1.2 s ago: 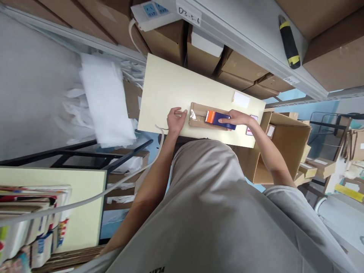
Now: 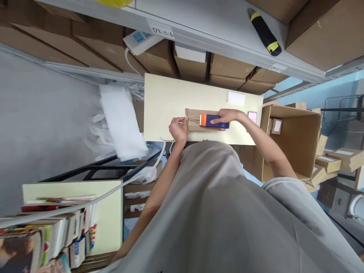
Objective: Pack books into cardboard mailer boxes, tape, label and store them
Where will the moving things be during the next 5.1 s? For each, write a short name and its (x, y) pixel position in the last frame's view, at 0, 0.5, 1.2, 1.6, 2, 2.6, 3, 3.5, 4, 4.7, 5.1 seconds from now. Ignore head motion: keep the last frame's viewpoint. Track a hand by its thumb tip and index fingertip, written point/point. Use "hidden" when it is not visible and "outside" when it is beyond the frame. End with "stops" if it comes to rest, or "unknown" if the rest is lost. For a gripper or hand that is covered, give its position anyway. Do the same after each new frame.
orange and blue tape dispenser: (214, 121) (237, 122) stops
right hand: (207, 127)/(222, 127) (231, 127)/(242, 127) (230, 123)/(234, 123) (231, 123)/(236, 122) (233, 122)/(233, 121) (218, 120)/(220, 122) stops

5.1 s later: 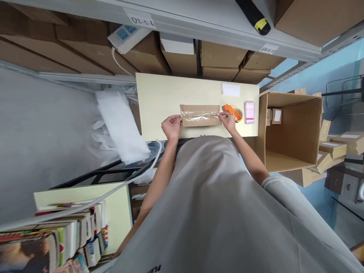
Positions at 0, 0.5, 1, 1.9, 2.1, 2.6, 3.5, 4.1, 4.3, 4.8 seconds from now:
small cardboard mailer box: (200, 115) (201, 115) (200, 116) (199, 111) (199, 111) (199, 112) (196, 103) (179, 100) stops
left hand: (178, 120)/(180, 116) (178, 119)/(180, 116) (177, 120)/(180, 116) (192, 119)/(200, 116) (194, 119)/(200, 115) (195, 121)/(200, 120) (177, 115)/(178, 112) (183, 122)/(176, 117) (184, 123)/(176, 120) (188, 122)/(182, 118)
right hand: (215, 111)/(217, 116) (215, 111)/(217, 116) (215, 110)/(218, 116) (198, 115)/(196, 114) (198, 115)/(197, 114) (200, 119)/(198, 117) (217, 113)/(216, 112) (224, 118)/(227, 111) (228, 120)/(233, 114) (225, 118)/(226, 116)

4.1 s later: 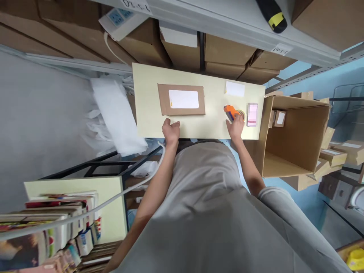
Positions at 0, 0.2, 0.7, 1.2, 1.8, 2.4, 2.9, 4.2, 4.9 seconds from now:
orange and blue tape dispenser: (233, 114) (233, 115) (227, 114) (210, 151) (239, 167) (228, 131) (219, 123) (225, 123) (223, 116)
left hand: (182, 121)/(174, 116) (182, 123)/(174, 118) (186, 122)/(181, 117) (211, 152)/(208, 149) (231, 168)/(226, 156) (216, 133)/(214, 128) (209, 126)/(209, 128) (189, 126)/(189, 128) (184, 115)/(183, 116)
right hand: (225, 120)/(229, 113) (229, 122)/(234, 116) (225, 120)/(227, 118) (212, 152)/(211, 145) (240, 168)/(241, 159) (235, 137)/(231, 129) (229, 128)/(224, 125) (225, 131)/(229, 126) (223, 121)/(228, 117)

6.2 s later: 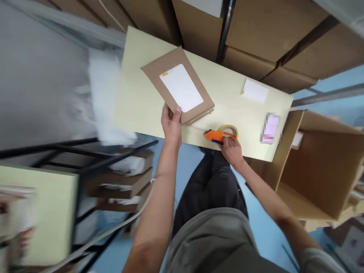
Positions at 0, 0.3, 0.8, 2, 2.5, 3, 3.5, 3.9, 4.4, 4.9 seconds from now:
small cardboard mailer box: (179, 86) (181, 89) (184, 92) (181, 105) (181, 100) (183, 101) (179, 100) (177, 96) stops
orange and blue tape dispenser: (221, 136) (218, 138) (231, 137) (204, 130) (203, 128) (241, 126) (227, 112) (213, 121) (238, 109) (225, 105)
left hand: (180, 105)/(172, 94) (185, 108)/(178, 97) (188, 109)/(179, 100) (181, 107)/(171, 85) (206, 102)/(196, 78) (209, 100)/(204, 93) (205, 105)/(197, 88) (204, 118)/(207, 102) (204, 122)/(208, 109) (202, 122)/(209, 108)
right hand: (219, 142)/(221, 140) (217, 145)/(216, 143) (230, 145)/(232, 144) (209, 136)/(202, 136) (202, 134)/(198, 135) (238, 134)/(236, 126) (225, 119)/(225, 112) (215, 127)/(209, 121) (238, 109)/(238, 112) (221, 105)/(223, 106)

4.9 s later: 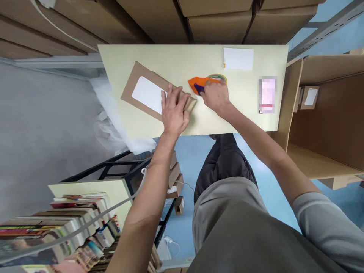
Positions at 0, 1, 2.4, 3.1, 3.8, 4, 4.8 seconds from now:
small cardboard mailer box: (157, 94) (159, 92) (159, 89) (169, 105) (146, 88) (148, 92) (148, 92)
orange and blue tape dispenser: (206, 85) (216, 81) (216, 81) (216, 81) (216, 81) (216, 81) (209, 67)
left hand: (191, 110)/(192, 94) (190, 112)/(192, 97) (137, 77)/(142, 83) (162, 96)/(166, 102) (138, 115)/(139, 104) unknown
right hand: (204, 86)/(207, 87) (199, 108)/(189, 101) (196, 101)/(194, 113) (189, 104)/(199, 111) (188, 110)/(189, 93) (199, 111)/(196, 95) (211, 78)/(212, 71)

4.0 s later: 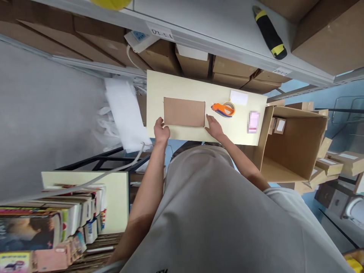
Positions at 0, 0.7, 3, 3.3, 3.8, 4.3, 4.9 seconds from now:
small cardboard mailer box: (184, 112) (184, 112) (203, 116) (201, 113) (196, 107) stops
orange and blue tape dispenser: (224, 109) (222, 103) (201, 12) (201, 12) hidden hidden hidden
right hand: (208, 126)/(207, 114) (223, 110)/(223, 105) (217, 127)/(218, 121) (218, 115)/(218, 113) (238, 107)/(238, 107) (241, 103)/(241, 102) (242, 102)/(244, 100)

